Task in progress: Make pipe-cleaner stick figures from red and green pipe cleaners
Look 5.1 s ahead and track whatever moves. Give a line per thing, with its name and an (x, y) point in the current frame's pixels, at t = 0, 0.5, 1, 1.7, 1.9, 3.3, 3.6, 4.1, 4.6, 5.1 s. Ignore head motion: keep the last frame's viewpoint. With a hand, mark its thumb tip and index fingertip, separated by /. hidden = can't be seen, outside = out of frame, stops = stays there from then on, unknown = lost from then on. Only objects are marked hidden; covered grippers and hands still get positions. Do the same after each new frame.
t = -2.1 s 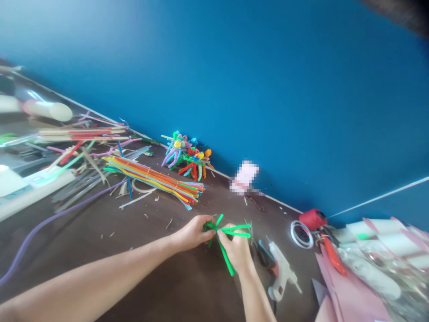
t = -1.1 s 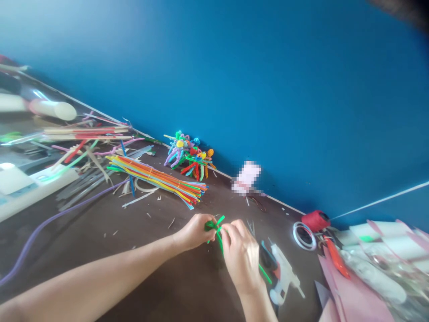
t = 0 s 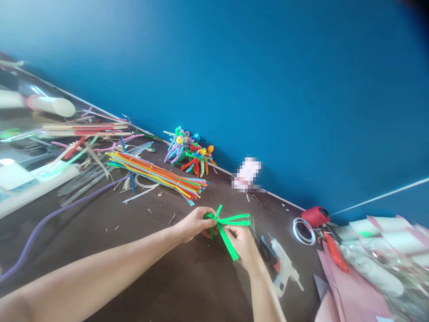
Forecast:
green pipe-cleaner stick figure: (220, 224) (219, 222) (217, 219) (216, 222) (218, 228) (216, 221) (218, 231) (221, 232) (219, 221) (216, 223)
left hand: (221, 223)/(218, 222) (218, 224)/(217, 224) (220, 221)/(217, 221) (216, 226)/(216, 228) (216, 233)/(218, 235) (213, 222)/(212, 227) (216, 231)/(216, 233) (223, 234)/(219, 231) (221, 219)/(219, 219) (212, 223)/(212, 227)
right hand: (224, 227)/(217, 235) (219, 233)/(215, 237) (224, 227)/(220, 227) (224, 229)/(219, 233) (229, 227)/(225, 228) (222, 229)/(220, 235) (231, 227)/(226, 227) (227, 231)/(225, 239) (224, 230)/(218, 235) (223, 231)/(219, 235)

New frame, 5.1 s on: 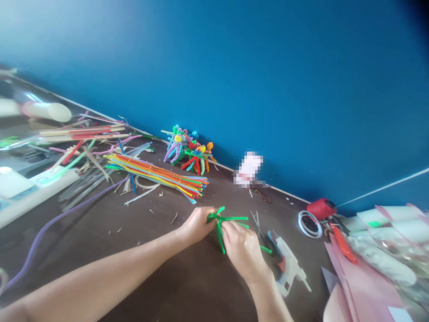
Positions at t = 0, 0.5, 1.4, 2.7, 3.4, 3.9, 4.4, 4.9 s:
green pipe-cleaner stick figure: (219, 220) (224, 235) (222, 225) stops
left hand: (215, 220)/(215, 225) (222, 239)/(223, 240) (224, 223)/(221, 224) (225, 225)/(221, 227) (222, 226)/(220, 227) (221, 227)/(218, 231) (225, 223)/(219, 225) (225, 224)/(220, 225)
right hand: (226, 228)/(223, 232) (234, 228)/(231, 231) (227, 235)/(222, 241) (226, 222)/(227, 228) (225, 224)/(228, 229) (226, 224)/(230, 230) (226, 224)/(223, 217) (228, 223)/(224, 224)

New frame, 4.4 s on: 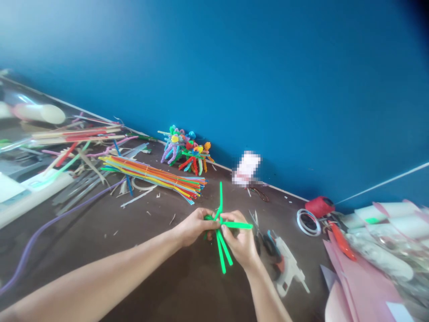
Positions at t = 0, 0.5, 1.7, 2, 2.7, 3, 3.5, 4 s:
green pipe-cleaner stick figure: (220, 224) (220, 223) (221, 243) (221, 225) stops
left hand: (223, 224)/(217, 225) (223, 224)/(219, 225) (221, 244)/(224, 244) (223, 225)/(222, 226) (221, 224)/(221, 221) (220, 226)/(222, 207) (223, 224)/(221, 220) (223, 221)/(219, 221)
right hand: (224, 225)/(221, 217) (226, 224)/(222, 224) (230, 229)/(227, 231) (226, 228)/(223, 238) (224, 221)/(219, 226) (227, 218)/(223, 223) (223, 221)/(218, 224) (220, 227)/(217, 226)

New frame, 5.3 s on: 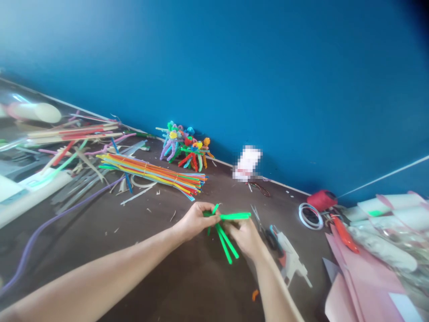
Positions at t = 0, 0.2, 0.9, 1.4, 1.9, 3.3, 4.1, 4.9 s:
green pipe-cleaner stick figure: (220, 221) (218, 218) (221, 230) (220, 221) (220, 214) (215, 210) (215, 209) (211, 206)
left hand: (222, 218)/(220, 221) (216, 215)/(217, 216) (223, 228)/(222, 229) (223, 218)/(221, 218) (220, 212)/(217, 206) (218, 211)/(218, 211) (219, 209)/(222, 209) (216, 207)/(214, 207)
right hand: (225, 223)/(222, 230) (223, 226)/(218, 227) (230, 227)/(229, 235) (224, 216)/(220, 213) (228, 213)/(223, 214) (219, 221)/(214, 228) (221, 216)/(220, 224) (213, 223)/(205, 221)

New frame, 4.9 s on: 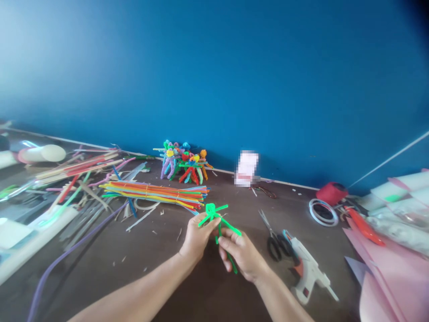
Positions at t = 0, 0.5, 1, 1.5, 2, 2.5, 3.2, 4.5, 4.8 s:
green pipe-cleaner stick figure: (215, 219) (218, 219) (221, 225) (217, 219) (212, 216) (220, 221) (223, 225) (222, 221) (220, 221)
left hand: (221, 219)/(219, 219) (224, 221)/(221, 225) (227, 231)/(226, 231) (223, 219)/(222, 221) (218, 214)/(214, 215) (225, 223)/(220, 226) (225, 228)/(222, 227) (226, 224)/(223, 224) (226, 224)/(223, 226)
right hand: (219, 237)/(211, 236) (233, 232)/(226, 237) (230, 227)/(233, 238) (220, 239)/(219, 249) (223, 240)/(217, 244) (242, 220)/(238, 221) (234, 234)/(235, 247) (272, 227)/(265, 223) (240, 230)/(229, 225)

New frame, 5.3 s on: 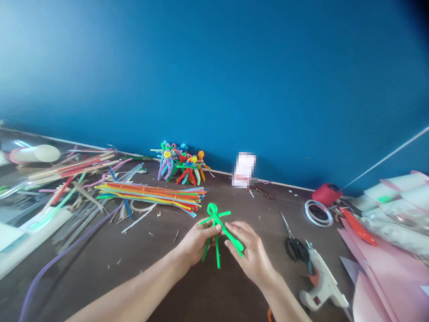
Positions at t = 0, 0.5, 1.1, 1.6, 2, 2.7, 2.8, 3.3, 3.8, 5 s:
green pipe-cleaner stick figure: (217, 222) (217, 223) (219, 222) (218, 224) (219, 223) (218, 225) (217, 225) (215, 223) (217, 226) (224, 234)
left hand: (223, 227)/(221, 226) (222, 227)/(220, 226) (223, 223)/(225, 228) (226, 226)/(227, 228) (225, 226)/(227, 229) (223, 225)/(220, 228) (222, 225)/(219, 227) (221, 222)/(218, 225) (226, 228)/(223, 233) (231, 240)/(232, 239)
right hand: (230, 240)/(224, 225) (229, 235)/(221, 229) (231, 230)/(224, 235) (232, 229)/(226, 232) (233, 229)/(229, 228) (236, 236)/(235, 224) (236, 237)/(236, 224) (239, 235)/(233, 234) (230, 238)/(225, 231) (235, 237)/(233, 244)

